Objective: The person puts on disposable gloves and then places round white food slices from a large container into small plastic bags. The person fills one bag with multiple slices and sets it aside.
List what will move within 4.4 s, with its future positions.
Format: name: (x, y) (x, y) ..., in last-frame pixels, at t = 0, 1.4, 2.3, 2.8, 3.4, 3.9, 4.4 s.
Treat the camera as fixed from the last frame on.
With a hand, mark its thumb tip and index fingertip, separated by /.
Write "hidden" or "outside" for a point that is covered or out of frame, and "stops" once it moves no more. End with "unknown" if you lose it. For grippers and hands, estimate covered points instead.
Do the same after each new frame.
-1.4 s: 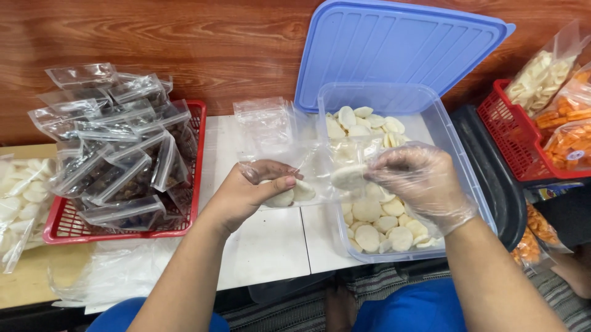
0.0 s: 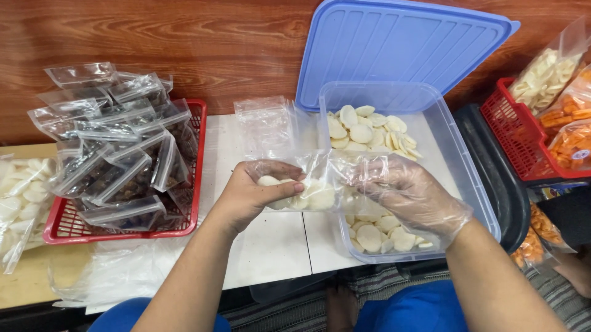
clear zip bag with white slices: (319, 183) (310, 170) (323, 178) (327, 188) stops
round white food slice: (319, 196) (308, 183) hidden hidden hidden hidden hidden
round white food slice: hidden (379, 153) (333, 176) (332, 195) (328, 188) (329, 195) (325, 183)
left hand: (303, 188)/(299, 169) (294, 178)/(287, 163) (307, 185)/(296, 161) (311, 195)/(306, 168) (311, 195)/(303, 163) (313, 198)/(305, 169) (315, 202)/(309, 168)
right hand: (358, 185)/(346, 181) (387, 155)/(400, 135) (347, 182)/(353, 168) (337, 206)/(334, 184) (344, 195)/(342, 182) (339, 206)/(335, 194) (338, 191)/(342, 180)

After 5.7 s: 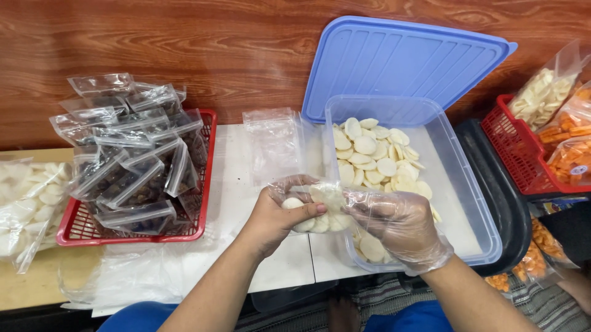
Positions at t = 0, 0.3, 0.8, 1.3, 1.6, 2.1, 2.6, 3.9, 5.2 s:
left hand: (326, 210)/(318, 186) (317, 201)/(308, 183) (327, 211)/(317, 183) (331, 226)/(323, 187) (327, 221)/(321, 192) (328, 224)/(321, 177) (329, 224)/(327, 191) (328, 225)/(323, 193) (304, 171)/(304, 179)

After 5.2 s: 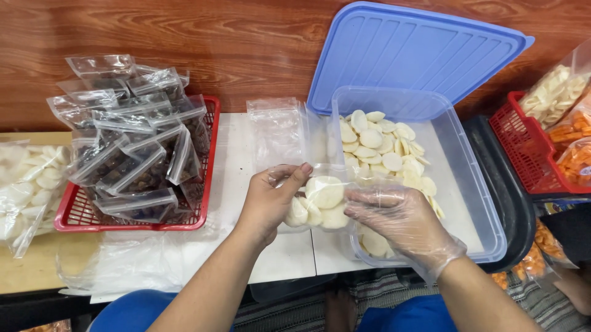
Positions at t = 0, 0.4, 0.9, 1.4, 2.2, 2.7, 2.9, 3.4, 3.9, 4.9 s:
clear zip bag with white slices: (329, 196) (328, 199) (331, 196) (329, 199) (334, 199) (330, 192) (322, 194) (318, 195) (318, 195) (324, 208)
round white food slice: (324, 192) (320, 191) (318, 184) (316, 186) (321, 192) (321, 182) (315, 183) (310, 182) (304, 182) (300, 193)
left hand: (309, 164)/(307, 173) (313, 169)/(310, 172) (330, 211)/(313, 163) (330, 200)/(317, 176) (326, 208)/(313, 179) (305, 167)/(304, 165) (299, 165)/(302, 165) (323, 191)/(310, 172) (325, 195)/(311, 173) (326, 198)/(321, 186)
right hand: (344, 214)/(344, 196) (336, 217)/(339, 188) (324, 218)/(329, 184) (331, 213)/(330, 187) (331, 203)/(339, 187) (336, 206)/(329, 195) (325, 206)/(316, 201) (331, 208)/(319, 195) (330, 214)/(324, 189) (327, 220)/(337, 221)

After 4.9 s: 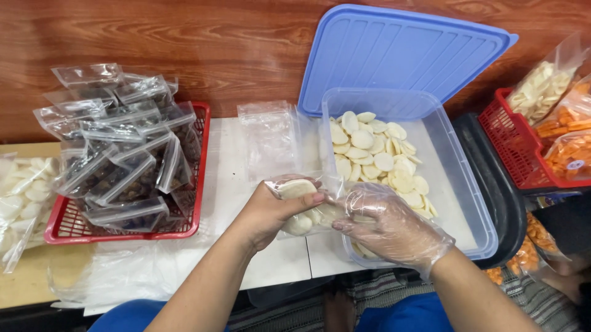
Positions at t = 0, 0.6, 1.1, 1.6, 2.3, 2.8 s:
clear zip bag with white slices: (321, 205) (323, 194) (330, 192) (318, 177) (316, 175) (324, 185)
round white food slice: (297, 191) (295, 183) (301, 178) (281, 169) (281, 169) (289, 176)
round white food slice: hidden hidden hidden hidden (366, 209) (377, 180)
left hand: (323, 195)/(318, 183) (322, 192)/(320, 180) (330, 194)/(323, 176) (309, 174)/(299, 157) (309, 173)/(299, 156) (319, 184)/(311, 166)
right hand: (324, 216)/(334, 217) (344, 205)/(335, 190) (344, 198)/(335, 188) (369, 209)/(365, 199) (371, 209)/(373, 192) (379, 186)/(391, 161)

